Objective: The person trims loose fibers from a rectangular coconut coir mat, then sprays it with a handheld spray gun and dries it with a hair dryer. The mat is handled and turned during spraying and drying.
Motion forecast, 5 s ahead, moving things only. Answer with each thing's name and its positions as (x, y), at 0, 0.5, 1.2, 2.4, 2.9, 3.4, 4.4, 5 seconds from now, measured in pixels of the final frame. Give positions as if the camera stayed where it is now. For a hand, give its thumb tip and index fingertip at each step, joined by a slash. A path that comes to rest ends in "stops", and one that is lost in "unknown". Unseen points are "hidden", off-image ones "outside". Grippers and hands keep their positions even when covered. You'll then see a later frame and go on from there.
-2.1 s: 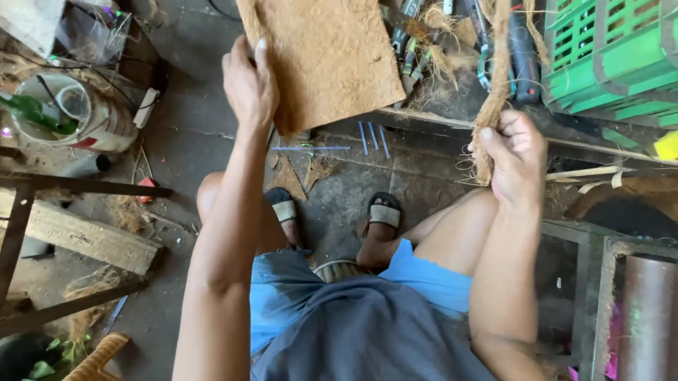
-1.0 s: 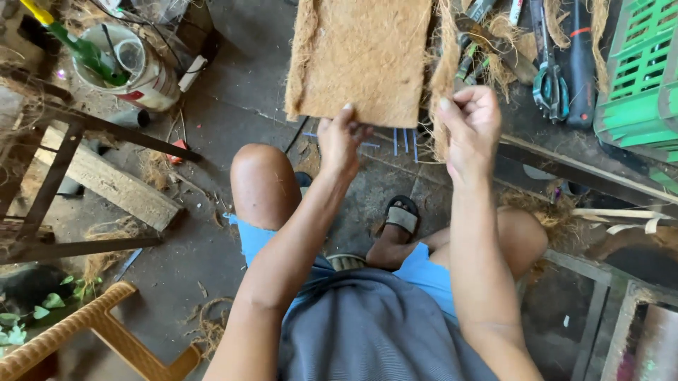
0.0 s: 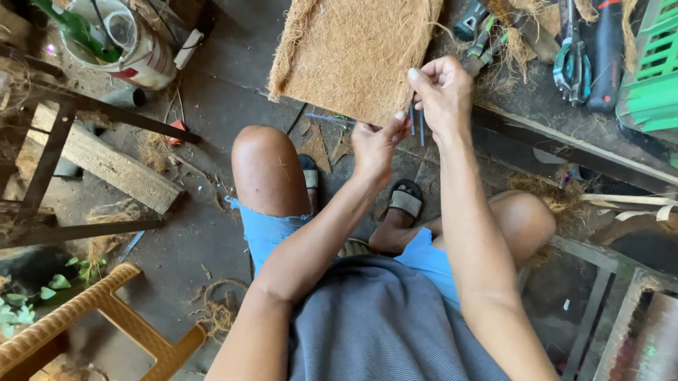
rectangular coconut coir mat: (358, 40) (333, 52) (328, 29) (330, 36) (332, 38) (335, 38) (328, 33) (320, 26)
long coir fiber strip: (417, 48) (386, 76) (355, 61) stops
left hand: (403, 113)/(401, 119) (335, 138)/(318, 141) (283, 90)/(279, 95) (282, 97)/(272, 88) (285, 102)/(269, 86) (278, 106)/(267, 84) (287, 95)/(269, 88) (284, 96)/(233, 50)
right hand: (412, 73)/(420, 75) (429, 37)/(426, 32) (421, 31)/(420, 29) (423, 27)/(415, 20) (425, 24)/(420, 19) (427, 26)/(426, 18) (439, 28)/(432, 22) (439, 27)/outside

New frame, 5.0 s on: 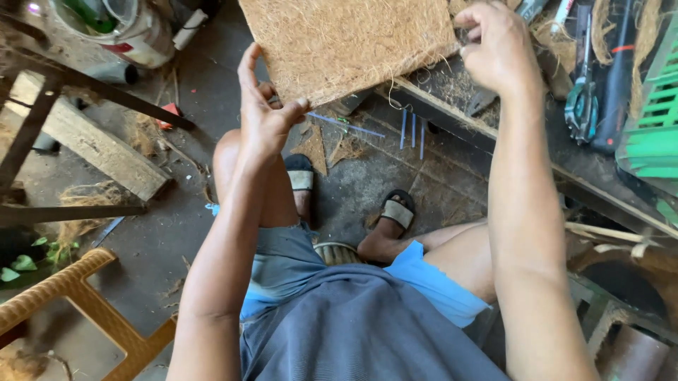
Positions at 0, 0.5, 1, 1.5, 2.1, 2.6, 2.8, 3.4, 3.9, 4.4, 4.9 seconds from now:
rectangular coconut coir mat: (347, 34) (348, 25) (401, 26) (412, 39) (430, 36) (430, 36) (430, 36) (425, 24) (429, 12) (430, 18) (430, 18)
long coir fiber strip: (376, 74) (379, 79) (479, 58) (476, 51) (475, 62) (475, 62) (475, 62) hidden hidden hidden hidden
wide flat coir fiber strip: hidden hidden hidden hidden (533, 5) outside outside outside outside outside outside
left hand: (304, 102)/(256, 48) (319, 101)/(298, 96) (421, 130)/(401, 117) (439, 157)/(425, 134) outside unknown
right hand: (468, 54)/(456, 22) (426, 96)/(431, 28) (620, 67)/(625, 54) (614, 56)/(607, 41) (630, 47)/(634, 31) outside outside outside outside outside outside

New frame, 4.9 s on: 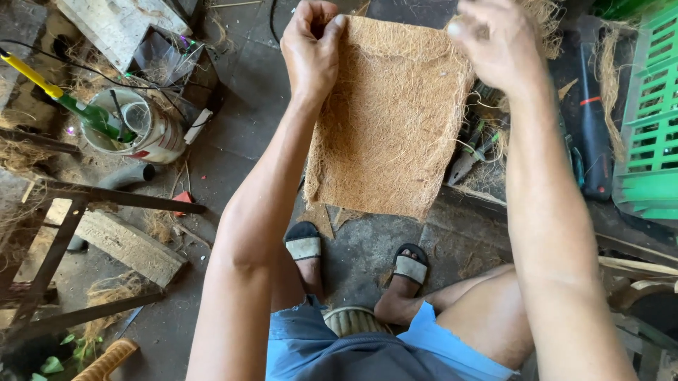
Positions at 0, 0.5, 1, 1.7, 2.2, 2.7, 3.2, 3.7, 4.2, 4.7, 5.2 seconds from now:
rectangular coconut coir mat: (389, 119) (384, 110) (381, 120) (386, 133) (386, 133) (386, 133) (386, 133) (384, 142) stops
wide flat coir fiber strip: (398, 40) (377, 29) (389, 43) (403, 47) hidden hidden hidden hidden hidden hidden hidden
short coir fiber strip: hidden hidden hidden (663, 106) (385, 216) (377, 225) (372, 207) (375, 207) (382, 208) (375, 205) (372, 206)
left hand: (339, 18)/(332, 20) outside (339, 20)/(343, 22) (329, 43)/(299, 17) (374, 216)/(360, 198) (319, 217)/(329, 199) (322, 202)/(314, 193) (329, 208)/(315, 211) (328, 205)/(313, 210) (316, 202)/(309, 204) (320, 194)/(308, 201)
right hand: (451, 30)/(455, 24) (410, 38)/(436, 49) (427, 18)/(433, 12) (661, 102)/outside (409, 229)/(407, 217) (429, 225)/(430, 223) (422, 215)/(422, 210) (424, 211)/(424, 209) (437, 214)/(439, 211) (429, 208)/(433, 210) (417, 212)/(444, 194)

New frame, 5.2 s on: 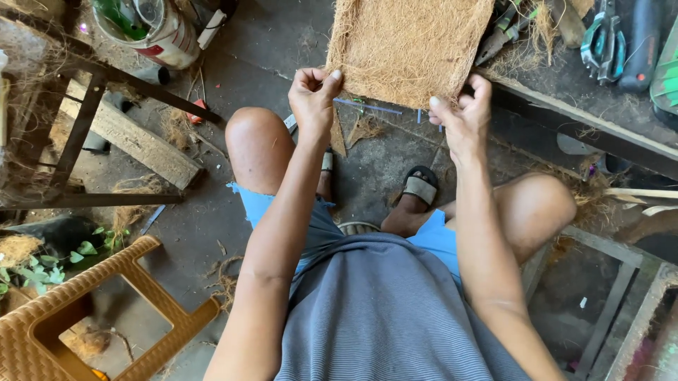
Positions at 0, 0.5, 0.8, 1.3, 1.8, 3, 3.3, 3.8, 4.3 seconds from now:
rectangular coconut coir mat: (410, 29) (412, 23) (403, 24) (393, 15) outside hidden hidden hidden hidden
short coir fiber strip: (390, 89) (388, 89) (379, 83) (367, 86) hidden hidden hidden hidden hidden
left hand: (337, 72)/(324, 80) (357, 86)/(343, 77) (377, 83)/(370, 90) (367, 84)/(359, 81) outside unknown
right hand: (436, 98)/(467, 81) (437, 94)/(450, 86) (415, 101)/(461, 65) (434, 95)/(426, 103) outside unknown

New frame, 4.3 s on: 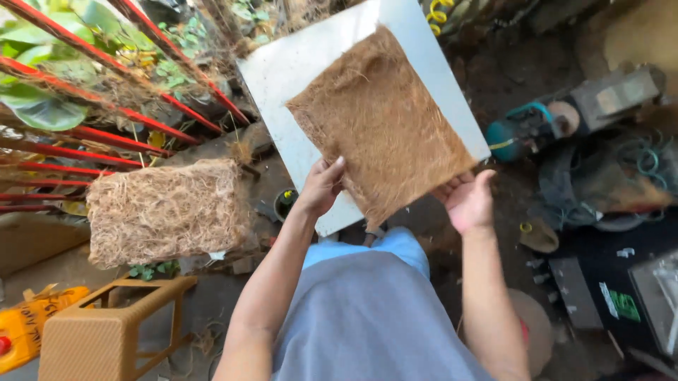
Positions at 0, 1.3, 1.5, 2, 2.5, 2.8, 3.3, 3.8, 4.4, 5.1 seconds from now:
rectangular coconut coir mat: (379, 127) (433, 34) (426, 9) (431, 6) outside outside outside outside outside outside
yellow coiled air hose: (438, 13) (438, 13) (438, 13) (438, 13) (441, 12) (455, 21) (478, 89) (473, 85) (471, 73) (468, 64)
left hand: (345, 158)/(349, 156) (416, 82)/(404, 69) (421, 63)/(407, 52) (442, 46)/(421, 42) (444, 36)/(421, 32) (439, 28)/(415, 24) outside outside outside outside
right hand: (490, 168)/(455, 162) (507, 9)/(494, 13) outside outside outside outside outside outside outside outside

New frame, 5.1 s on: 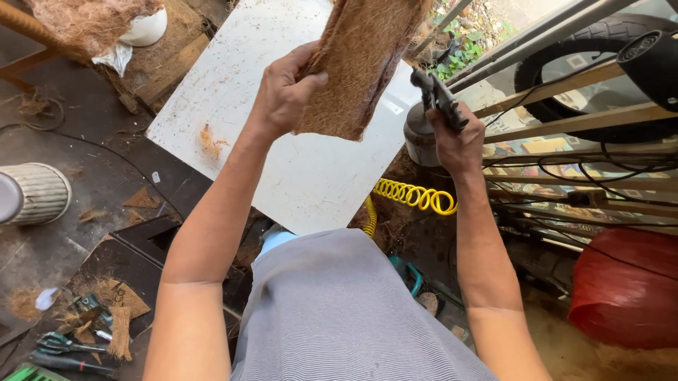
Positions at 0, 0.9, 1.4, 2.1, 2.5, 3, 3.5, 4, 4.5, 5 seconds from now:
rectangular coconut coir mat: (366, 51) (363, 71) (364, 83) (359, 88) (353, 80) (347, 72) (338, 68) (341, 73) (353, 73) (358, 74)
metal spray gun with canister: (433, 108) (451, 78) (448, 88) (438, 113) (427, 128) (415, 155) (418, 162) (419, 161) (412, 168) (414, 169)
yellow coiled air hose: (413, 196) (418, 183) (419, 182) (412, 196) (409, 201) (404, 213) (395, 223) (391, 227) stops
left hand: (322, 74)/(333, 52) (332, 93)/(337, 67) (331, 99)/(340, 78) (326, 101)/(324, 73) (321, 92)/(327, 70) (316, 81)/(318, 58) (310, 85)/(307, 64) (322, 95)/(316, 77) (344, 97)/(332, 82) (357, 101)/(335, 88)
right hand: (428, 111)/(438, 120) (442, 82)/(454, 93) (439, 91)/(447, 100) (433, 112)/(442, 124) (424, 130)/(436, 143) (412, 158)/(421, 166) (417, 163)/(425, 176) (422, 166)/(421, 174) (413, 173)/(418, 183) (416, 174)/(420, 185)

